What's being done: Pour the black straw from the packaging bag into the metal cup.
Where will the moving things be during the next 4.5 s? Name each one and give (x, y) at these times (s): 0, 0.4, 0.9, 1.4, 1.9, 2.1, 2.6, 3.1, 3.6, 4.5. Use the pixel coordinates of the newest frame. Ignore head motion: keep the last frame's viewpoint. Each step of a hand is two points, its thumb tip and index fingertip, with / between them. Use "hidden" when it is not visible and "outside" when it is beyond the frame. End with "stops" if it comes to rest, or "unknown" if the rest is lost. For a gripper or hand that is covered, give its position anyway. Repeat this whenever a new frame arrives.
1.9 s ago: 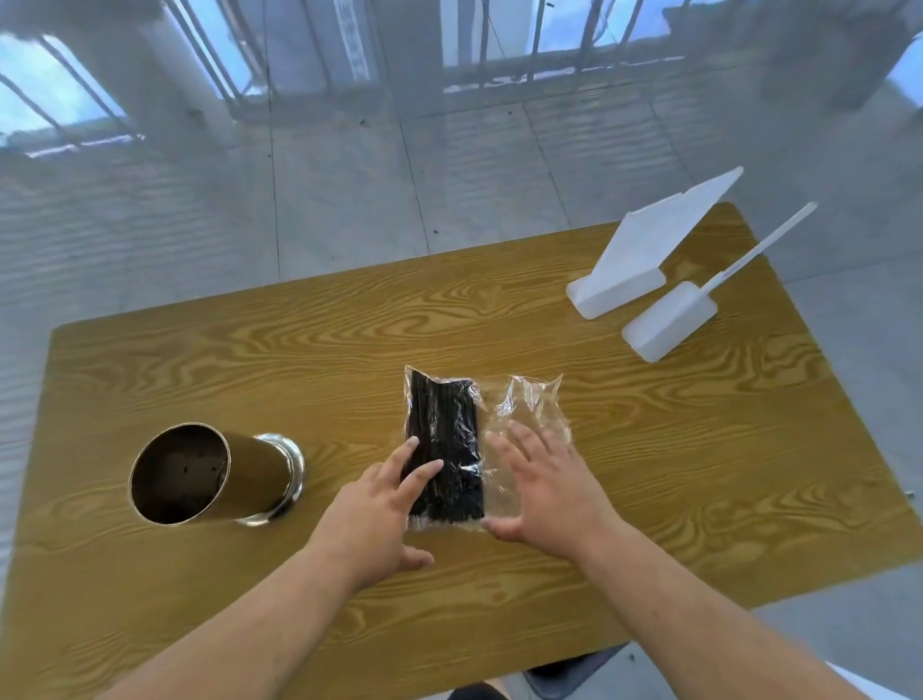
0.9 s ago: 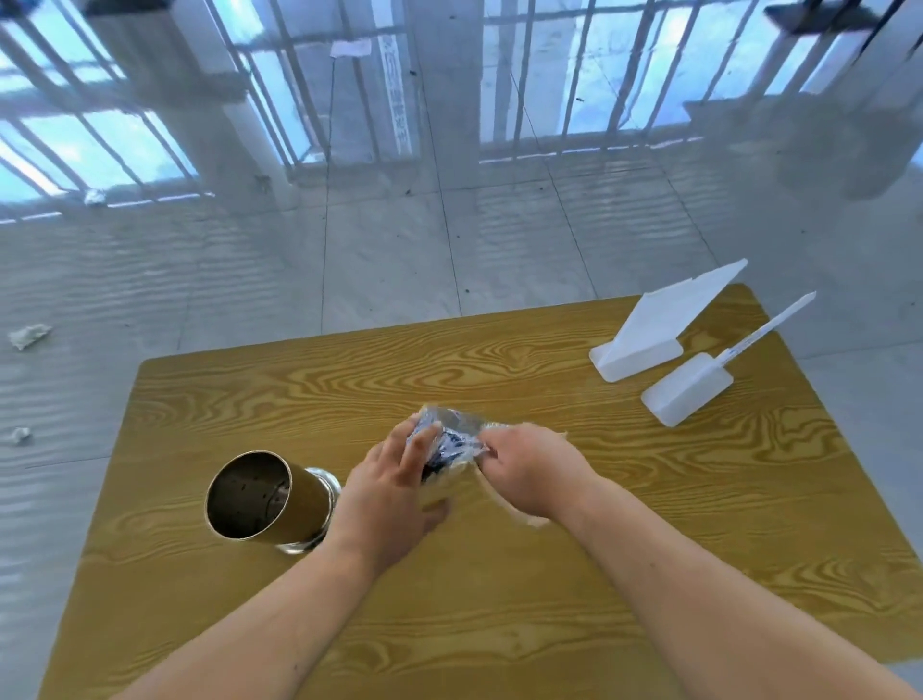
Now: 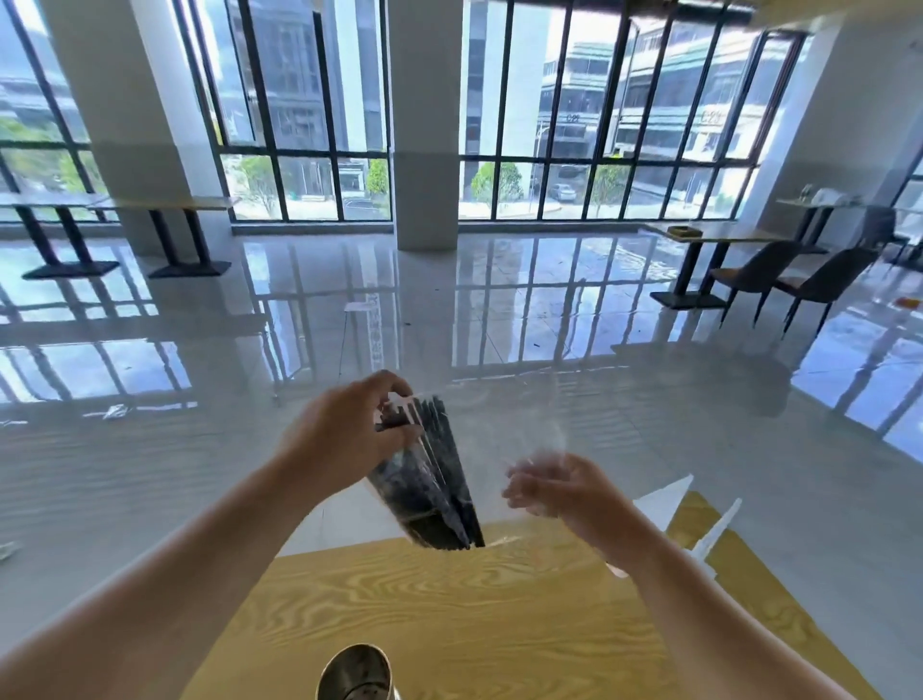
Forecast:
clear plastic bag: (469, 469) (449, 389) (436, 435) (425, 422) (399, 403) (402, 405) (431, 446) (427, 450) (434, 478) (456, 574)
bundle of black straws: (430, 476) (439, 459) (417, 514) (431, 498) (454, 463) (455, 461) (451, 501) (424, 495) (478, 524) (534, 628)
left hand: (420, 434)/(406, 399) (448, 470)/(400, 358) (379, 413)/(377, 409) (287, 356)/(288, 368) (262, 381)/(226, 396) (276, 401)/(296, 410) (304, 403)/(324, 410) (298, 399)/(315, 400) (279, 443)/(289, 441) (335, 580)/(332, 588)
right hand: (511, 482)/(511, 479) (450, 413)/(450, 415) (449, 454)/(451, 446) (519, 466)/(521, 461) (520, 397)/(527, 397) (501, 386)/(506, 381) (530, 388)/(538, 369) (512, 412)/(507, 409) (526, 400)/(521, 404) (535, 515)/(530, 521)

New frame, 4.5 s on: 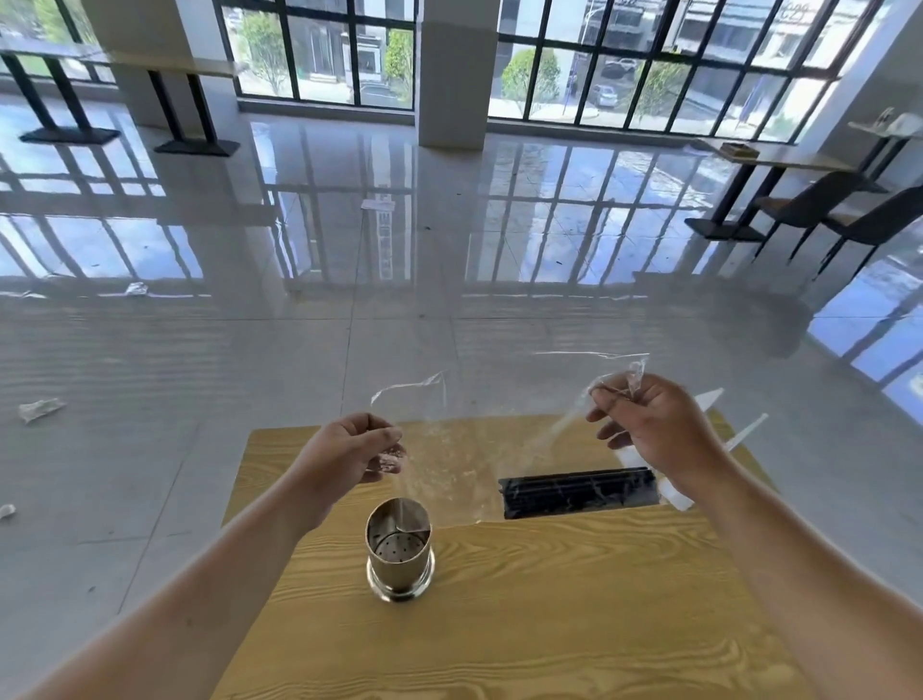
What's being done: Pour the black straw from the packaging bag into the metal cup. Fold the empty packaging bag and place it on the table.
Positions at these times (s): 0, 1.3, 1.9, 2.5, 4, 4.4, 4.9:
clear plastic bag: (512, 440) (455, 415) (467, 401) (557, 363) (477, 230) (521, 278) (544, 359)
bundle of black straws: (580, 492) (402, 522) (408, 517) stops
left hand: (397, 434)/(394, 441) (348, 471)/(350, 478) (355, 455)/(357, 463) (420, 427)/(407, 430) (359, 253)/(366, 248) (414, 258)/(427, 254) (436, 262)/(456, 257)
right hand: (598, 393)/(592, 398) (479, 352)/(484, 364) (501, 316)/(505, 325) (643, 274)/(641, 283) (623, 312)/(599, 313) (610, 290)/(608, 270) (679, 303)/(656, 299)

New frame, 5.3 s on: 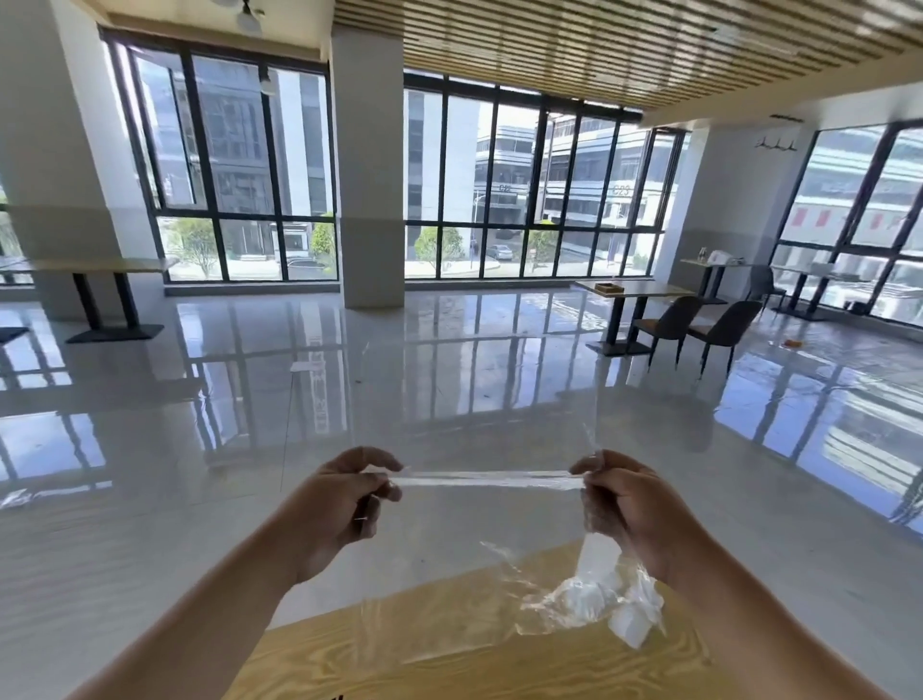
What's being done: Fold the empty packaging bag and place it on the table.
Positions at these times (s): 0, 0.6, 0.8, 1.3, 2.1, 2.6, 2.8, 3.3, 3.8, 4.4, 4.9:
clear plastic bag: (483, 556) (559, 601) (570, 618) (551, 677) outside outside outside outside outside outside outside
left hand: (380, 480)/(396, 470) (454, 498)/(484, 521) (494, 557)/(497, 542) (491, 645)/(467, 599) outside/(502, 654) outside/(506, 685) outside/(506, 690) outside/(505, 699) outside/(507, 696) outside/(488, 662) (423, 693)/(410, 635)
right hand: (586, 483)/(573, 473) (618, 535)/(611, 522) (622, 570)/(617, 549) (613, 663)/(608, 648) outside/(560, 645) outside/(539, 676) outside/(539, 678) outside/(538, 684) outside/(537, 687) outside/(525, 652) outside/(420, 670)

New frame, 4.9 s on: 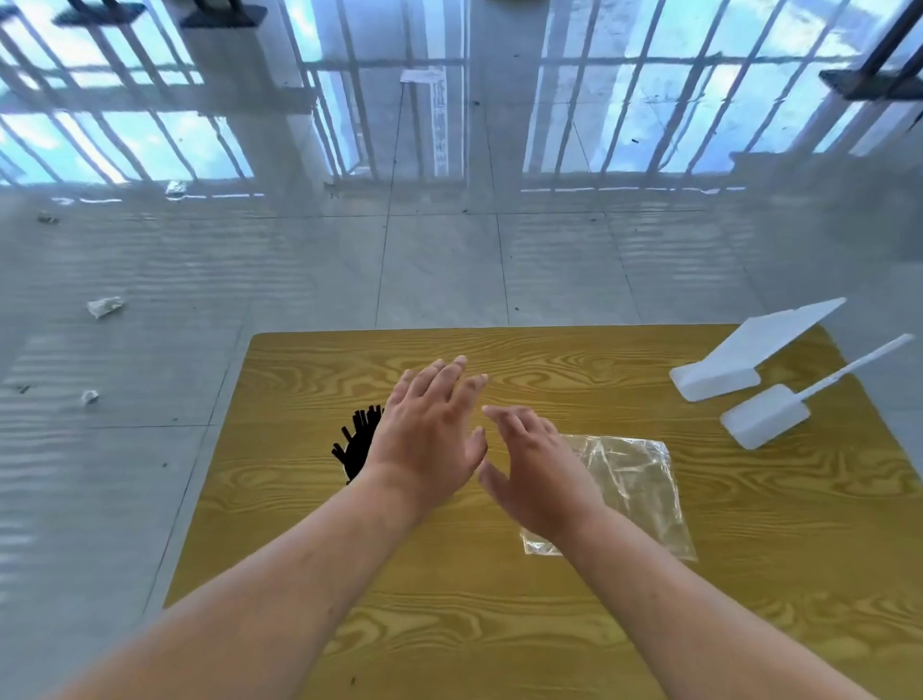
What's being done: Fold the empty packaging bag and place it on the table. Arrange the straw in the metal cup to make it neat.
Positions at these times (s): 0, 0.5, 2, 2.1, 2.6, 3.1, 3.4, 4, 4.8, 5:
bundle of black straws: (361, 442) (361, 442) (383, 447) (384, 447) (384, 446) (381, 447) (380, 448) (384, 450) (371, 455) (371, 455)
left hand: (485, 428)/(480, 370) (383, 450)/(355, 384) (363, 441)/(353, 411) (367, 436)/(356, 408) (373, 421)/(367, 433) (365, 417)/(361, 424) (375, 424)/(360, 411) (383, 422)/(371, 436) (376, 389)/(362, 403) (368, 393)/(356, 404)
right hand: (481, 460)/(488, 405) (399, 457)/(424, 392) (412, 465)/(414, 464) (412, 455)/(413, 454) (415, 428)/(413, 436) (423, 411)/(415, 419) (422, 423)/(418, 417) (417, 431)/(420, 418) (424, 419)/(420, 411) (393, 422)/(392, 400)

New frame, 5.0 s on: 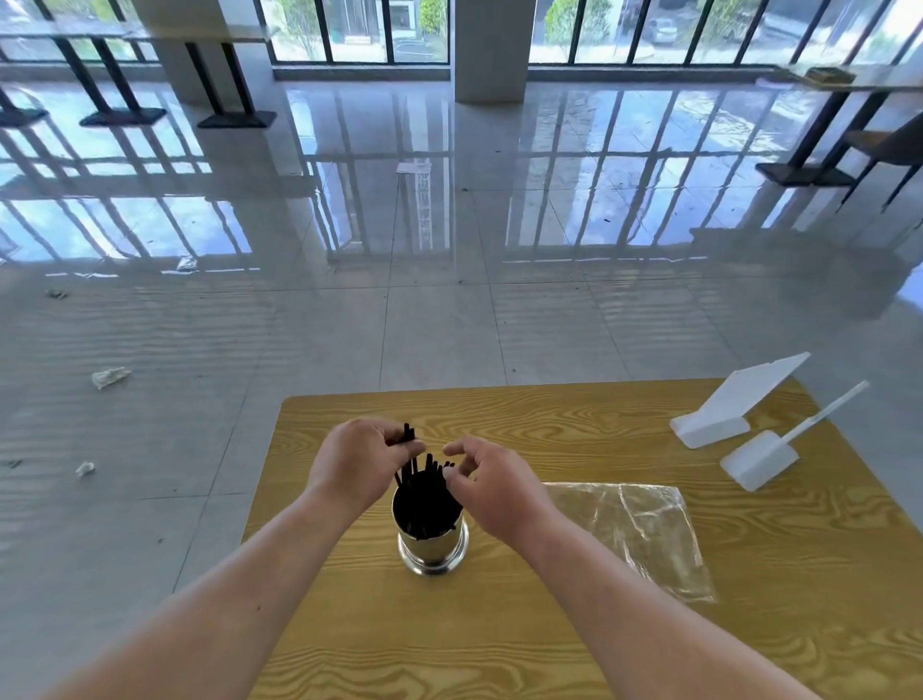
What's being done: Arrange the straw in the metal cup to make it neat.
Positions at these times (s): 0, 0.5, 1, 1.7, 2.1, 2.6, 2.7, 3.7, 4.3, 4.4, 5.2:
single black straw: (410, 450) (406, 459) (409, 458) (406, 441) (406, 391) (403, 378) (410, 382) (441, 445) hidden hidden hidden
single black straw: hidden hidden (427, 467) (434, 447) (437, 409) (438, 413) (440, 412) (438, 435) hidden hidden hidden
left hand: (421, 442)/(411, 453) (425, 452)/(417, 458) (421, 451)/(419, 454) (415, 414)/(402, 442) (430, 403)/(426, 395) (411, 439)/(404, 433) (415, 443)/(406, 430) (394, 471)/(377, 452) (415, 472)/(402, 488) (415, 472)/(405, 490) (371, 411)/(348, 431)
right hand: (447, 467)/(442, 448) (423, 464)/(415, 472) (430, 468)/(428, 470) (433, 446)/(434, 450) (442, 392)/(443, 391) (446, 394)/(450, 394) (448, 394)/(451, 393) (430, 443)/(427, 448) (459, 465)/(458, 463) (463, 464)/(461, 463) (397, 450)/(395, 426)

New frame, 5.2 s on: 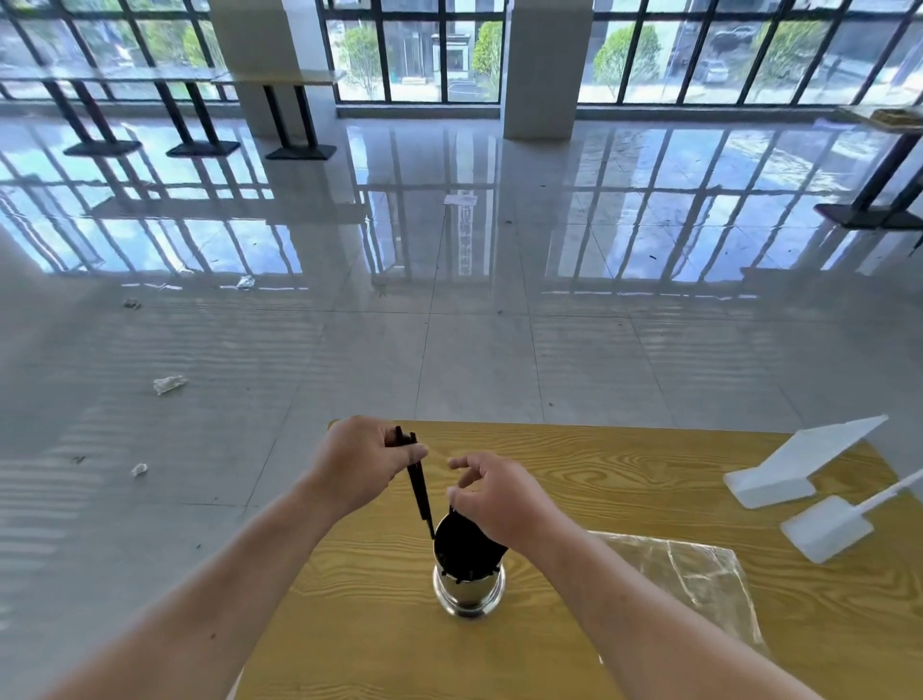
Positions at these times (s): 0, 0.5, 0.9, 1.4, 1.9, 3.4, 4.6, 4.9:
small bunch of black straws: (418, 482) (432, 459) (442, 461) (452, 462) (441, 466) (493, 414) hidden hidden
left hand: (423, 447)/(400, 465) (420, 413)/(420, 426) (438, 434)/(438, 449) (443, 439)/(447, 452) (438, 442)/(445, 450) (470, 432)/(448, 404) (477, 587)/(483, 554) (460, 556)/(466, 552)
right hand: (446, 488)/(444, 462) (416, 471)/(411, 485) (426, 455)/(414, 486) (441, 445)/(431, 477) (438, 466)/(428, 489) (473, 405)/(467, 440) (493, 514)/(491, 527) (500, 513)/(494, 525)

